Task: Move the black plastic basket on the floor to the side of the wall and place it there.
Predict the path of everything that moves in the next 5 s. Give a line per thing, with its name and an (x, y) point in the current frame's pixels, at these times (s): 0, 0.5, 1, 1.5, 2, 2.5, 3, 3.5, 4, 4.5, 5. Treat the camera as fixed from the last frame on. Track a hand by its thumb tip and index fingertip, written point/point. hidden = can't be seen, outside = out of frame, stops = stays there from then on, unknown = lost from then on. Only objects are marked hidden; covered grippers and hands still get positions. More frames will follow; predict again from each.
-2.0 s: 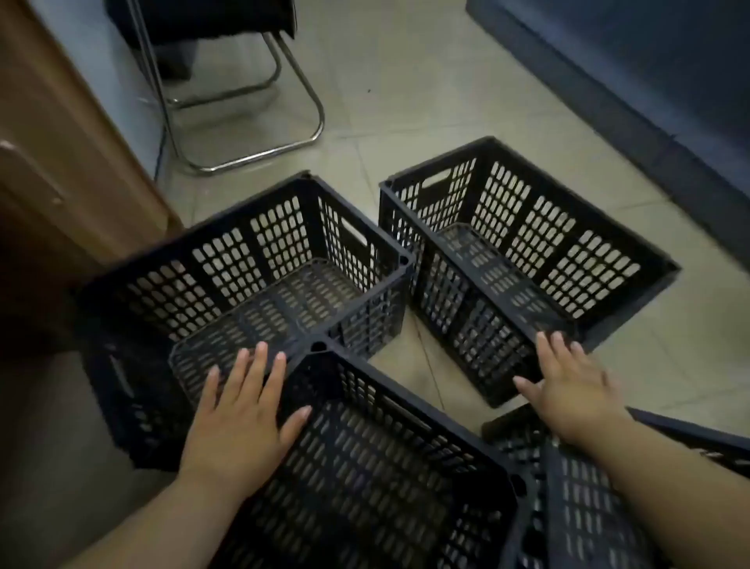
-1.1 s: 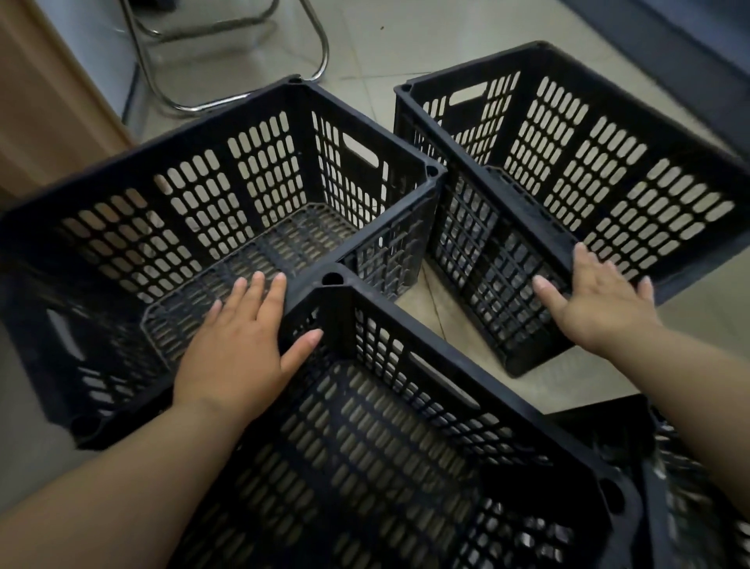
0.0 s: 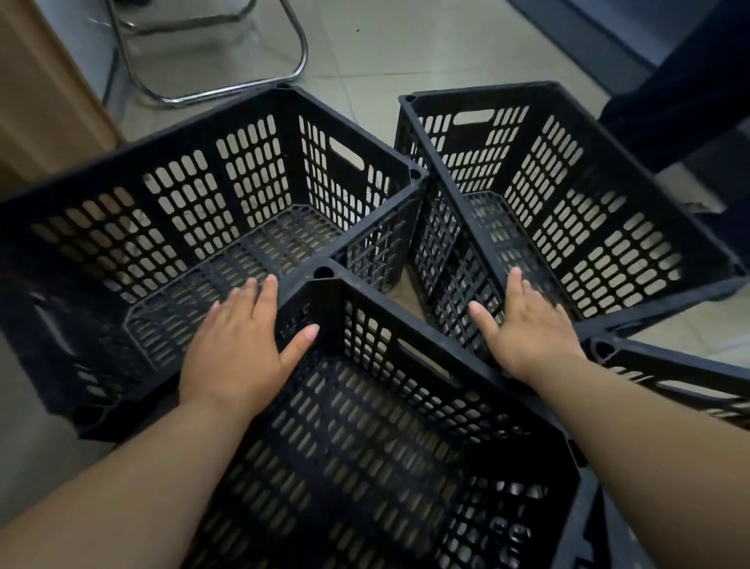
black plastic basket: (668, 469) (668, 469) (668, 469) (668, 469) (668, 469) outside outside outside outside outside outside
left hand: (314, 322)/(268, 269) (278, 383)/(224, 318) outside/(268, 558) outside outside outside unknown
right hand: (473, 301)/(514, 266) (484, 367)/(518, 313) outside outside outside outside outside outside unknown

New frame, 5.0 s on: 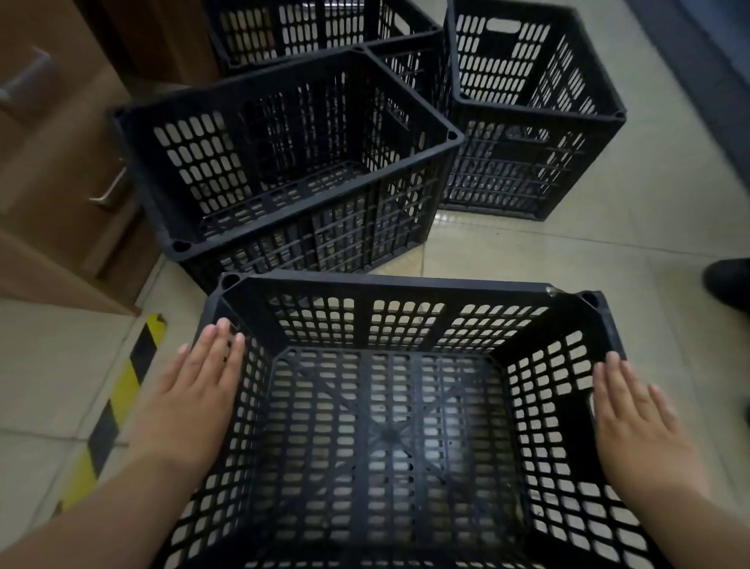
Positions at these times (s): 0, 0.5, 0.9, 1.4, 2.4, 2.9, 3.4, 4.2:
black plastic basket: (389, 422) (328, 430) (121, 499) outside outside outside outside outside
left hand: (221, 388)/(235, 327) (85, 439)/(70, 350) outside unknown
right hand: (617, 425)/(606, 363) (563, 386)/(538, 326) (320, 369)/(293, 314) outside outside outside outside unknown

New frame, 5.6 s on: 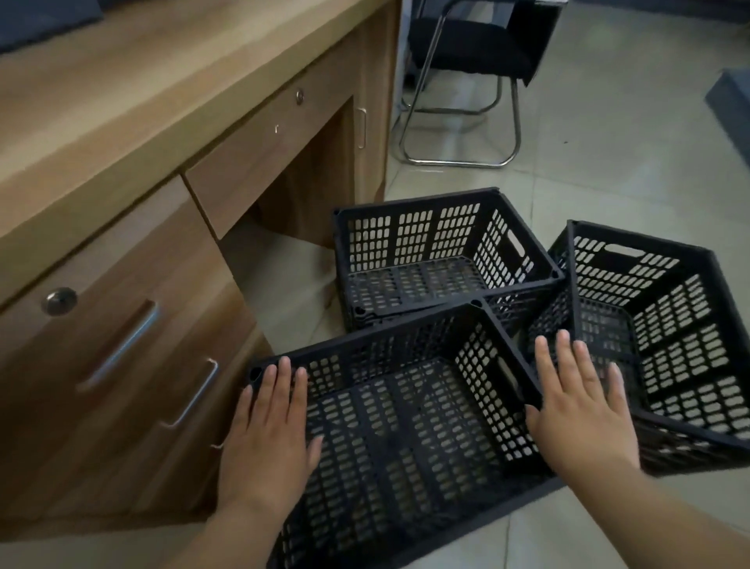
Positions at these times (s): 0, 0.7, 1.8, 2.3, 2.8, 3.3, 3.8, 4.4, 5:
black plastic basket: (398, 434) (394, 422) (390, 499) outside outside hidden hidden outside outside
left hand: (332, 416)/(302, 357) (288, 481)/(265, 439) outside/(187, 535) outside unknown
right hand: (524, 389)/(552, 329) (487, 357)/(484, 321) (545, 417)/(516, 373) (492, 540)/(471, 496) outside outside outside outside outside

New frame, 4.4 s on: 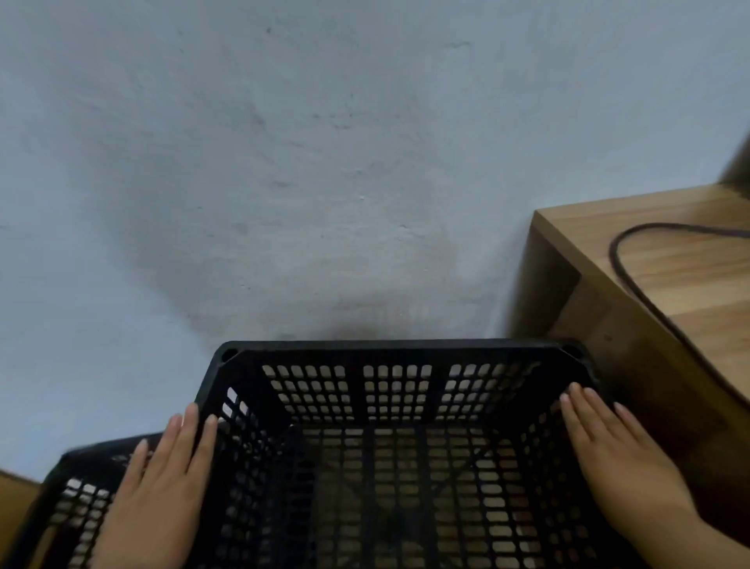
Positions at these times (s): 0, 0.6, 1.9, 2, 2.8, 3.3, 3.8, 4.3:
black plastic basket: (398, 475) (403, 427) (395, 459) (395, 469) (380, 483) (380, 474) (379, 480) (379, 509)
left hand: (184, 486)/(205, 417) (247, 439)/(251, 394) (256, 481)/(261, 436) (259, 488)/(261, 444) (269, 508)/(270, 464) (270, 517)/(274, 461) (300, 475)/(278, 430) (312, 469)/(284, 401)
right hand: (595, 450)/(573, 406) (576, 410)/(546, 352) (543, 432)/(517, 381) (538, 445)/(511, 391) (492, 448)/(479, 410) (488, 439)/(476, 402) (464, 443)/(462, 398) (486, 468)/(496, 403)

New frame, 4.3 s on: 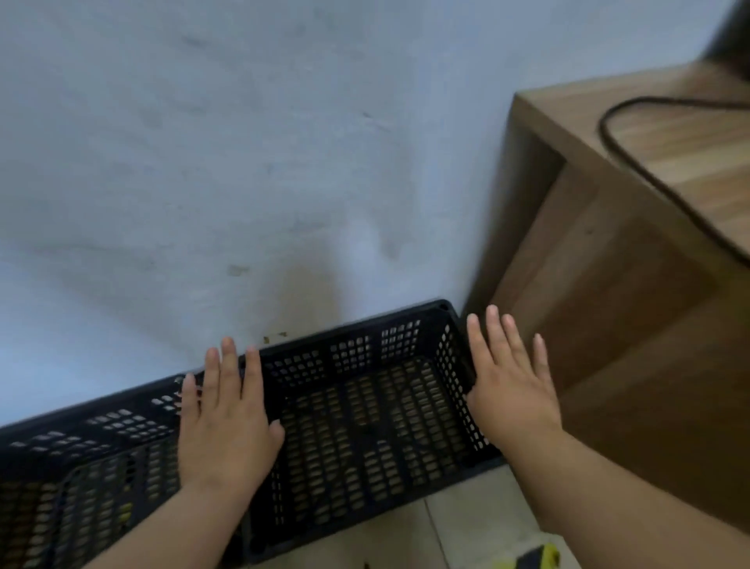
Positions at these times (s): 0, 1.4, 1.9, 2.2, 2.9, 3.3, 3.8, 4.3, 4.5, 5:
left hand: (287, 401)/(244, 332) outside outside outside outside outside outside outside outside unknown

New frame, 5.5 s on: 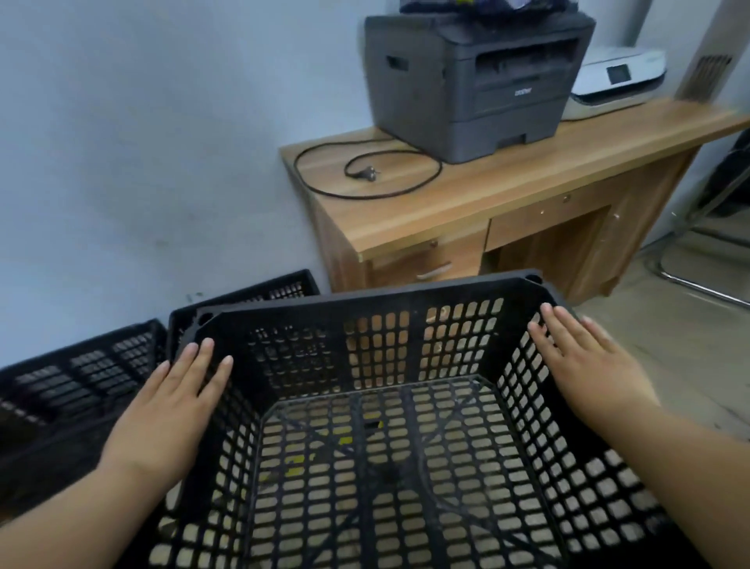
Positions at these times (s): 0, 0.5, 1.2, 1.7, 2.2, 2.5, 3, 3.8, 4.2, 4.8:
black plastic basket: (387, 440) (164, 457) (63, 346) outside outside outside outside outside (6, 314) hidden
left hand: (192, 409)/(217, 341) outside outside outside outside outside outside outside outside (233, 320)/(255, 270)
right hand: (559, 363)/(534, 311) (333, 341)/(303, 300) (213, 292)/(185, 260) (146, 289)/(125, 258) (94, 278)/(77, 251) (103, 289)/(80, 260) (105, 295)/(80, 263) (108, 303)/(96, 271) (115, 270)/(116, 234) (316, 300)/(328, 256)

